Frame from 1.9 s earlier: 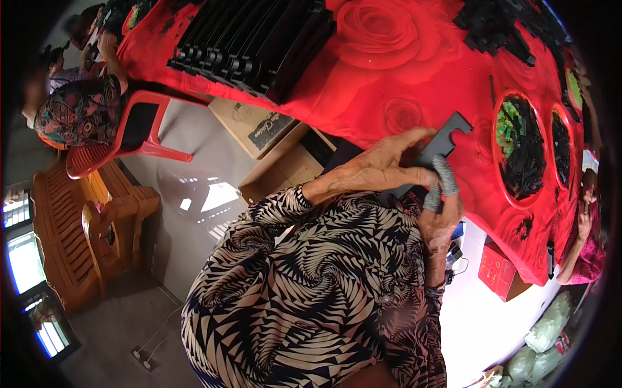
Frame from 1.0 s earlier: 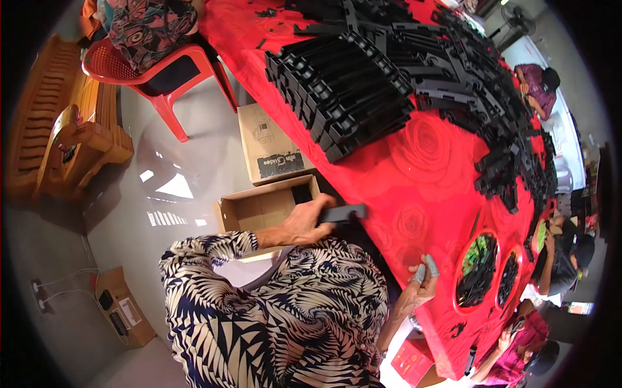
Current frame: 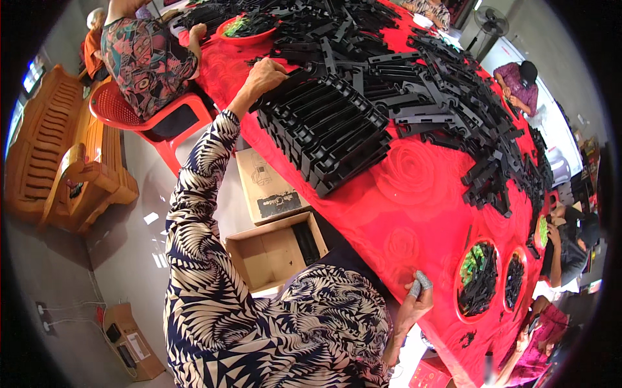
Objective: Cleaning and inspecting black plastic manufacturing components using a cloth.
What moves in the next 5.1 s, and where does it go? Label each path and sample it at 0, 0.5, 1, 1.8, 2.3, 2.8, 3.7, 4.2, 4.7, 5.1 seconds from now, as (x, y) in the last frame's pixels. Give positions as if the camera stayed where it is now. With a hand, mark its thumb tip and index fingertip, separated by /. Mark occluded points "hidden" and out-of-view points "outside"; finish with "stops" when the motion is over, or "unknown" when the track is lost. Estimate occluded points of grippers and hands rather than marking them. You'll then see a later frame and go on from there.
long black notched plastic bracket: hidden hidden hidden (479, 190) (482, 189) (460, 219) (439, 252) (444, 263) (400, 307) (410, 303)
long black notched plastic bracket: hidden hidden hidden (480, 178) (482, 177) (455, 209) (431, 228) stops
left hand: (285, 76)/(284, 73) (300, 78)/(300, 78) (337, 91)/(339, 85) (462, 197)/(464, 187) (466, 206)/(472, 195) (430, 229)/(440, 220) (398, 284)/(412, 276) (393, 301)/(410, 293) (406, 281)/(387, 304) (387, 301)/(391, 293)
right hand: (417, 284)/(418, 274) (415, 289)/(416, 279) (405, 284)/(414, 270) (400, 285)/(409, 274) (400, 284)/(409, 272) (402, 287)/(411, 273) (415, 282)/(434, 272) (418, 284)/(434, 274) (411, 319)/(413, 305) (425, 312)/(440, 292)

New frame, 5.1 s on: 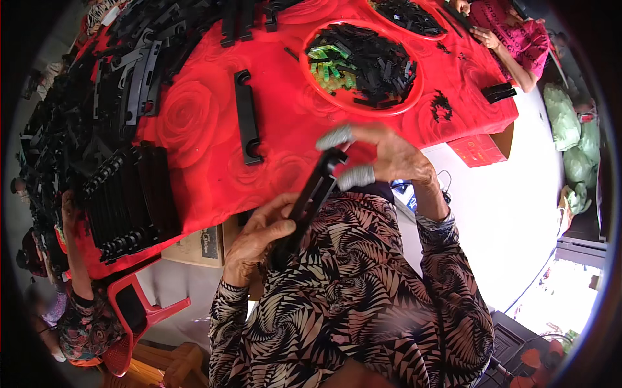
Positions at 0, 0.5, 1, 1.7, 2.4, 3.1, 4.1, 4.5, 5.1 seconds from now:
long black notched plastic bracket: (309, 204) (278, 168) (280, 154) (284, 156) (284, 160) (294, 158) (291, 210) (300, 208) (280, 162)
left hand: (297, 225)/(304, 198) (272, 181)/(284, 161) (268, 162)/(284, 155) (271, 164)/(284, 164) (284, 172)/(291, 170) (303, 184)/(291, 172) (294, 220)/(287, 206) (295, 219)/(286, 201) (275, 178)/(286, 173)
right hand: (340, 182)/(326, 147) (360, 93)/(362, 82) (368, 84)/(367, 76) (314, 154)/(295, 144) (309, 167)/(288, 149) (295, 212)/(291, 182) (324, 207)/(311, 196) (326, 211)/(309, 196) (344, 132)/(340, 118)

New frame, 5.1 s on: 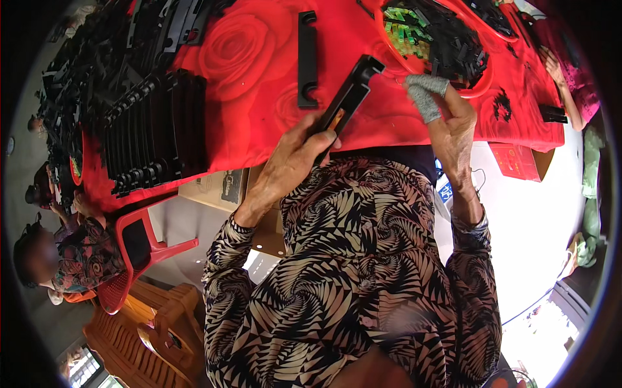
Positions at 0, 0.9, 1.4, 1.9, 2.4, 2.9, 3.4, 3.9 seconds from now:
long black notched plastic bracket: (338, 113) (309, 92) (305, 94) (328, 98) (333, 104) (331, 107) (344, 98) (330, 97)
small black plastic strip: hidden hidden hidden hidden hidden hidden (412, 85) (369, 102)
left hand: (328, 128)/(339, 126) (298, 105)/(328, 83) (295, 109)/(316, 77) (322, 112)/(328, 89) (350, 105)/(339, 91) (359, 114)/(345, 95) (373, 112)/(360, 87) (367, 112)/(342, 86)
right hand: (412, 98)/(411, 82) (334, 183)/(330, 124) (322, 193)/(313, 127) (344, 187)/(335, 123) (442, 77)/(448, 73) (441, 72)/(448, 63) (422, 91)/(427, 63) (379, 110)/(391, 73)

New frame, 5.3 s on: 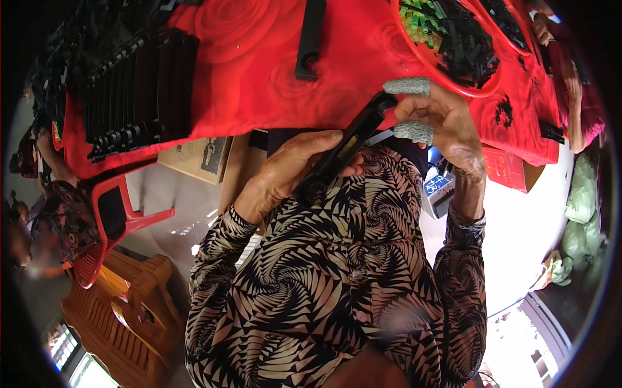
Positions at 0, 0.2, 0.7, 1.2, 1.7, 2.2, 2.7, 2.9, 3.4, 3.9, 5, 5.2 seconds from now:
long black notched plastic bracket: (345, 147) (335, 152) (331, 148) (331, 148) (329, 148) (329, 148) (330, 144) (331, 144) (334, 135) (338, 129) (341, 146) (339, 159)
small black plastic strip: (379, 137) (372, 139) (355, 143) (339, 147) (336, 147) (334, 150) (330, 152) (330, 152) hidden hidden hidden hidden
left hand: (337, 132)/(355, 142) (326, 137)/(343, 143) (323, 134)/(337, 143) (316, 147)/(336, 142) (315, 147)/(334, 144) (317, 147)/(334, 146) (315, 144)/(333, 143) (315, 144)/(332, 146) (326, 161)/(328, 147) (321, 149)/(317, 140) (324, 157)/(326, 149) (328, 165)/(325, 156)
right hand: (400, 129)/(391, 90) (373, 138)/(360, 103) (369, 133)/(348, 102) (371, 137)/(342, 104) (373, 139)/(346, 106) (365, 145)/(347, 107) (354, 154)/(345, 105) (353, 158)/(347, 110) (352, 150)/(343, 102) (341, 157)/(340, 112) (391, 149)/(367, 121) (387, 159)/(362, 144)

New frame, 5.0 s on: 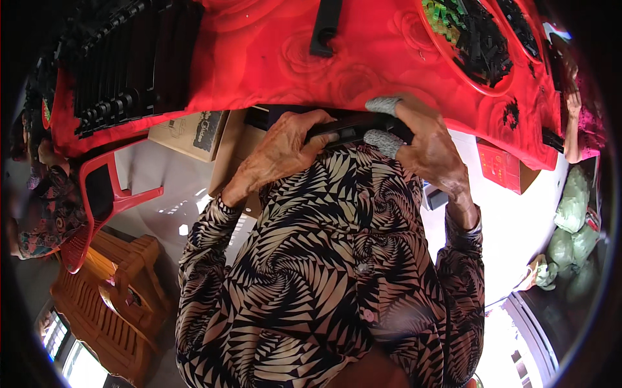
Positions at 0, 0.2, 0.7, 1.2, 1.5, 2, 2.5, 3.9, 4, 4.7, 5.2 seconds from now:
long black notched plastic bracket: (350, 128) (346, 141) (348, 147) (353, 146) (347, 145) (333, 111) (344, 89) (344, 115) (343, 110) (340, 97) (340, 91)
left hand: (330, 137)/(332, 130) (334, 147)/(330, 137) (342, 152)/(336, 143) (342, 151)/(335, 144) (330, 148)/(331, 134) (283, 72)/(274, 50) (326, 49)/(327, 19) (354, 99)/(350, 55) (353, 90)/(349, 50) (371, 88)/(347, 42) (372, 83)/(350, 43)
right hand: (403, 136)/(380, 104) (396, 146)/(371, 128) (378, 156)/(380, 145) (374, 155)/(375, 142) (391, 149)/(373, 139) (400, 131)/(380, 105) (364, 122)/(360, 104) (336, 125)/(316, 118) (334, 118)/(315, 113) (341, 111)/(322, 110) (342, 105)/(324, 105)

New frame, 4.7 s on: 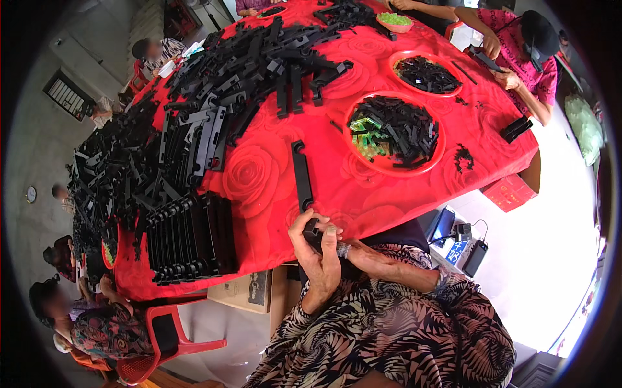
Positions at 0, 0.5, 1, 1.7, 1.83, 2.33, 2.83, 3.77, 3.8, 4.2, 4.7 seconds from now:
long black notched plastic bracket: (326, 241) (325, 237) (313, 239) (354, 191) (360, 193) (334, 191) (350, 198) (336, 199) stops
left hand: (332, 230)/(309, 212) (332, 227)/(313, 209) (296, 222)/(279, 205) (320, 226)/(329, 213) (325, 233)/(349, 221) (329, 220)/(350, 215) (349, 232)/(355, 225) (323, 220)/(353, 223) (324, 221)/(352, 221) (332, 225)/(352, 225) (328, 223)/(353, 230)
right hand: (334, 248)/(325, 251) (335, 243)/(325, 248) (330, 258)/(328, 245) (383, 153)/(375, 146) (374, 148)/(368, 143) (352, 170)/(337, 166) (357, 197)/(334, 204) (346, 213)/(334, 203) (347, 215)/(334, 205) (352, 216)/(335, 212) (345, 210)/(335, 210)

